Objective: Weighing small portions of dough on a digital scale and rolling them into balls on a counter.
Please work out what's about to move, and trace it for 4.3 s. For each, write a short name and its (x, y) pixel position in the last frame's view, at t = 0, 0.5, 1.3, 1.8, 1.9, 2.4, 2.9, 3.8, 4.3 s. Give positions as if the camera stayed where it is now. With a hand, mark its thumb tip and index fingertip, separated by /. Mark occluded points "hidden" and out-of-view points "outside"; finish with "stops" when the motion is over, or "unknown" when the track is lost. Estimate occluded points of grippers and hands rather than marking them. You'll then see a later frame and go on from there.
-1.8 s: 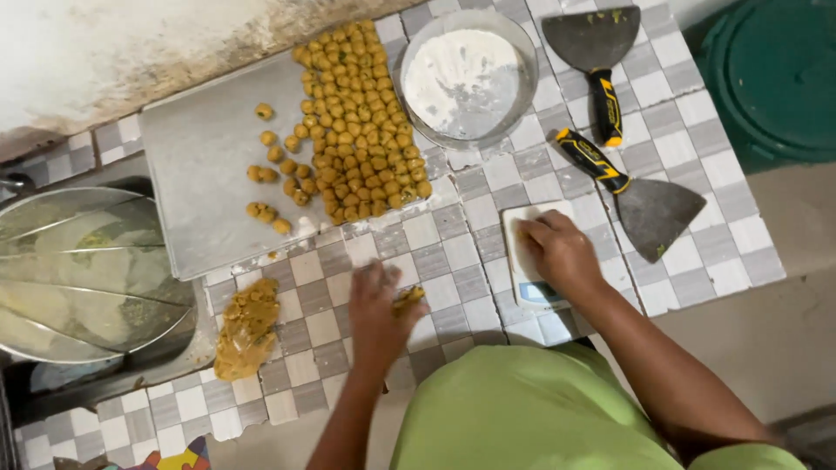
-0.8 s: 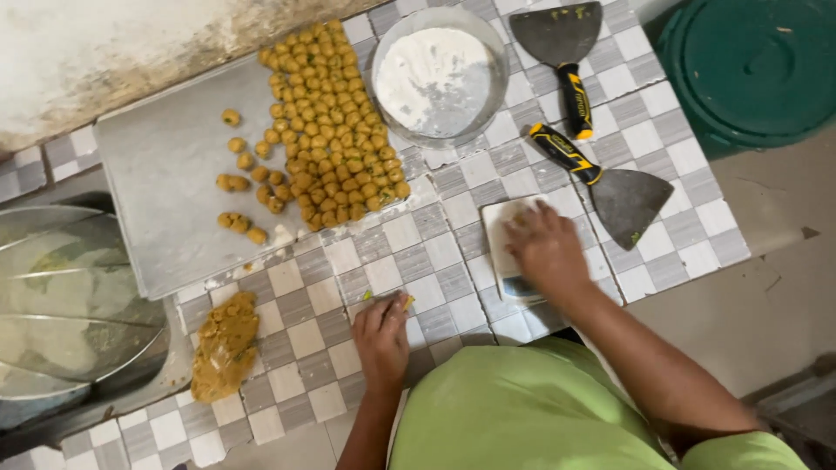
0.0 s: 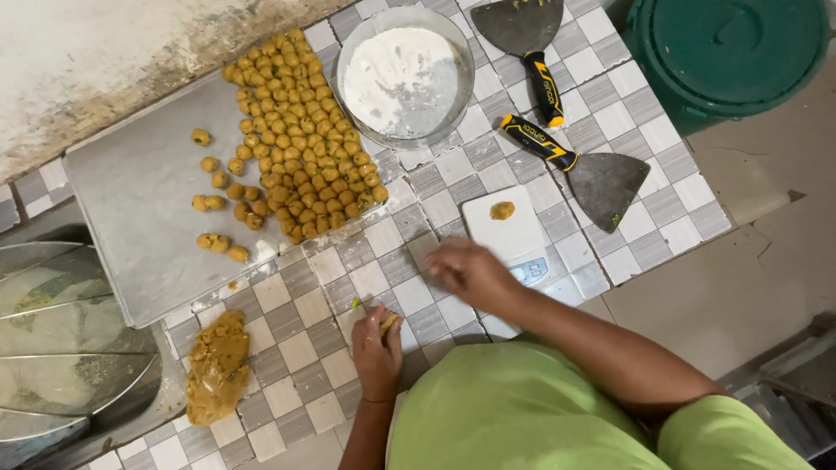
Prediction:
short strip of yellow dough: (388, 321) hidden hidden (407, 314) (407, 314) (407, 314) hidden hidden (365, 335)
small yellow dough portion: (502, 210) (501, 209) (503, 225) (508, 234) (511, 234) (462, 256) (379, 293) hidden hidden
left hand: (400, 320)/(384, 306) (412, 309)/(403, 300) (413, 259)/(416, 260) (395, 334)/(369, 296) (417, 331)/(356, 288) (387, 301)/(426, 243) (270, 312)/(343, 252) (284, 305)/(345, 244) (382, 338)/(368, 319)
right hand: (438, 279)/(430, 276) (506, 214)/(496, 201) (494, 242)/(479, 221) (508, 237)/(513, 225) (517, 243)/(515, 229) (413, 449)/(374, 395) (397, 232)/(402, 169) (360, 422)/(299, 367) (361, 331)/(349, 276)

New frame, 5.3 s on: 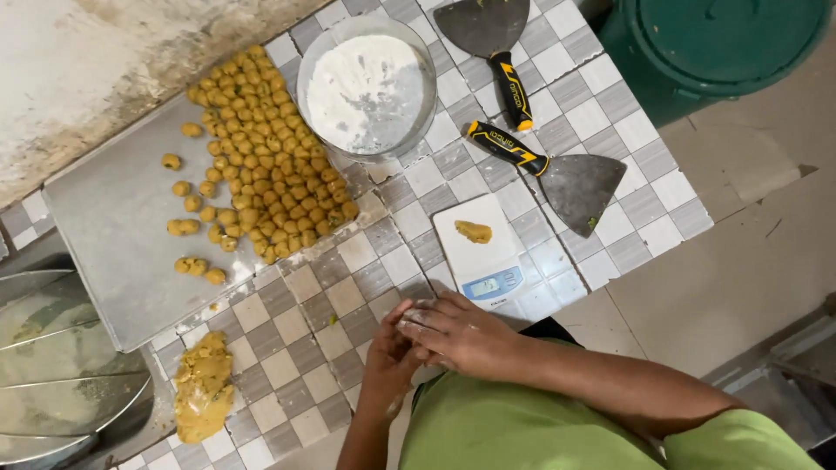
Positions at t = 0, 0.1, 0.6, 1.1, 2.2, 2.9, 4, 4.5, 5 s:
short strip of yellow dough: (413, 338) (422, 336) (432, 286) (419, 295) (378, 301) (384, 287) (395, 285) stops
small yellow dough portion: (473, 231) (473, 231) (466, 254) (462, 279) (472, 239) hidden hidden hidden hidden
left hand: (428, 348)/(411, 303) (428, 343)/(411, 302) (441, 294)/(437, 281) (425, 299)/(427, 295) (396, 317)/(371, 281) (393, 287)/(390, 283) (405, 294)/(395, 280) (443, 295)/(443, 290) (401, 295)/(386, 281)
right hand: (425, 355)/(402, 328) (437, 329)/(413, 315) (466, 265)/(467, 250) (461, 285)/(458, 272) (478, 264)/(462, 244) (475, 263)/(469, 231) (463, 253)/(460, 243) (443, 304)/(445, 295) (472, 264)/(473, 238)

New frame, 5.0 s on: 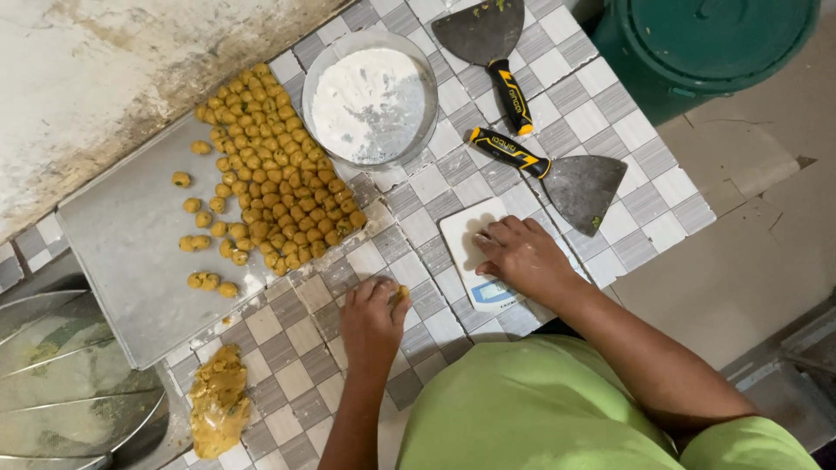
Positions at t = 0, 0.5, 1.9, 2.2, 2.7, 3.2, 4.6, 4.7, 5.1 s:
short strip of yellow dough: (401, 294) (404, 297) (403, 296) (403, 295) hidden hidden (403, 297) (405, 295) (406, 326)
small yellow dough portion: hidden (475, 241) (475, 241) (475, 241) (464, 259) (463, 310) (455, 249) (456, 247) (460, 242)
left hand: (409, 300)/(394, 287) (408, 306)/(398, 297) (406, 310)/(392, 302) (395, 308)/(390, 299) (423, 303)/(418, 291) (459, 290)/(460, 301) (410, 316)/(395, 286) (406, 307)/(396, 297) (395, 332)/(392, 326)
right hand: (477, 266)/(477, 241) (521, 234)/(517, 217) (519, 239)/(512, 217) (511, 240)/(508, 220) (468, 260)/(463, 245) (450, 318)/(440, 289) (468, 269)/(453, 242) (458, 279)/(446, 245) (386, 340)/(376, 321)

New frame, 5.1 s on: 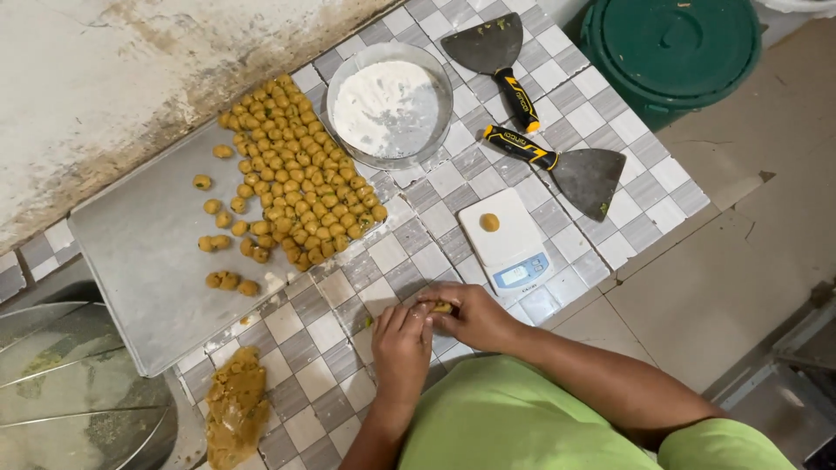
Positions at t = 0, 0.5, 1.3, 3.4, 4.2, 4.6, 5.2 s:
short strip of yellow dough: (441, 307) (386, 315) hidden hidden (434, 267) stops
small yellow dough portion: (490, 222) (490, 222) hidden hidden (409, 309) (393, 332) (175, 240)
small yellow dough portion: hidden (512, 234) (502, 237) (532, 213) (513, 232) (464, 236) (379, 243)
left hand: (429, 315)/(427, 308) (395, 319)/(388, 309) (490, 242)/(487, 245) (435, 288)/(442, 255) (402, 294)/(408, 273) (377, 319)/(384, 309) (350, 303)/(385, 243)
right hand: (425, 319)/(413, 302) (500, 253)/(502, 224) (497, 261)/(483, 239) (475, 266)/(445, 250) (513, 246)/(505, 211) (510, 242)/(508, 233) (388, 358)/(354, 288)

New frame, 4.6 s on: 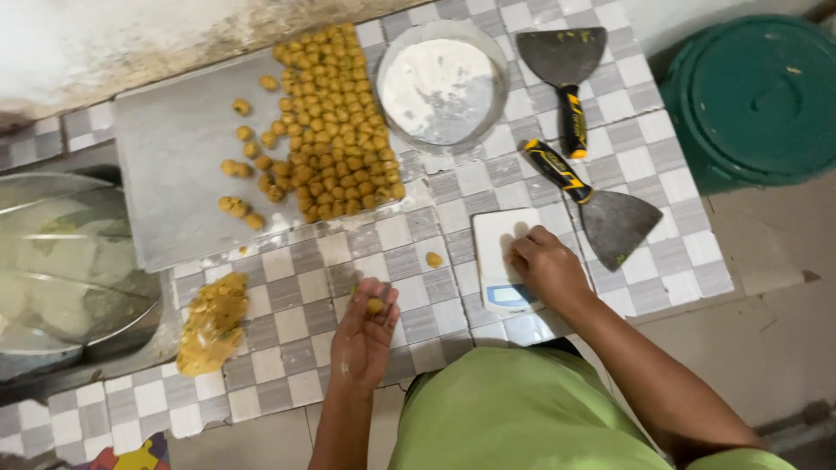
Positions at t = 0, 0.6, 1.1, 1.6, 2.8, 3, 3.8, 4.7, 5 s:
large lump of yellow dough: (213, 324) (213, 324) (213, 324) (213, 324) (341, 309) (349, 296) (365, 283) (372, 281) (372, 281)
small yellow dough portion: (376, 305) (204, 153) stops
small yellow dough portion: (470, 241) (385, 221) (303, 201) hidden hidden hidden hidden hidden hidden
left hand: (361, 291)/(370, 284) (337, 270)/(389, 224) (247, 218)/(286, 185) (314, 262)/(303, 236) (312, 317)/(294, 285) (269, 289)/(249, 277) (355, 294)/(342, 275) (300, 333)/(267, 321) (295, 335)/(264, 317)
right hand: (515, 260)/(516, 250) (354, 334)/(342, 259) (437, 235)/(442, 190) (478, 252)/(469, 240) (340, 317)/(332, 304) (329, 326)/(318, 285) (365, 300)/(337, 273) (439, 83)/(424, 74) (426, 114)/(416, 111)

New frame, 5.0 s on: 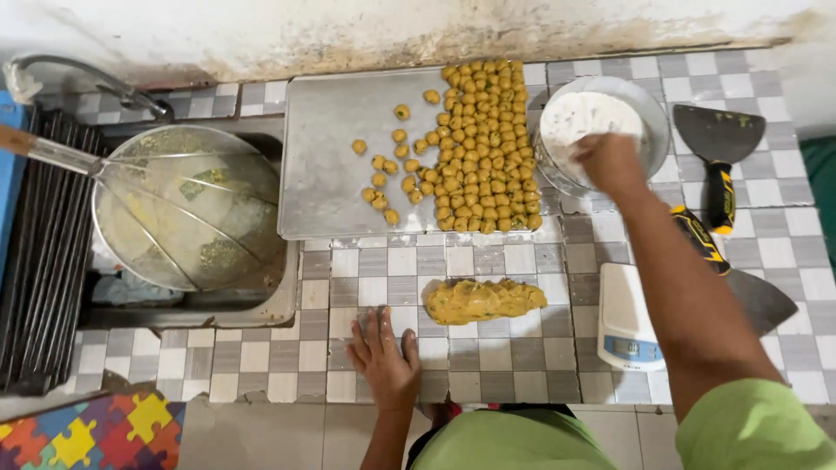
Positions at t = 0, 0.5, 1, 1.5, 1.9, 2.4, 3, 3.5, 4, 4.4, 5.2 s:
large lump of yellow dough: (483, 300) (483, 300) (483, 300) (483, 300) (479, 300) (482, 316) (489, 320) (489, 286) (489, 308) (491, 332) (503, 300)
left hand: (409, 335)/(385, 310) (412, 341)/(388, 313) (416, 343)/(393, 314) (415, 334)/(385, 308) (412, 338)/(388, 309) (355, 356)/(336, 327) (359, 358)/(339, 329) (360, 355)/(339, 324) (359, 356)/(340, 327) (360, 355)/(340, 327) (482, 309)/(474, 270)
right hand: (582, 159)/(571, 154) (507, 290)/(488, 271) (571, 246)/(550, 234) (544, 238)/(527, 214) (479, 307)/(475, 278) (435, 325)/(439, 282) (443, 366)/(457, 321) (445, 288)/(458, 260) (456, 351)/(464, 321) (451, 348)/(461, 311) (465, 350)/(467, 328)

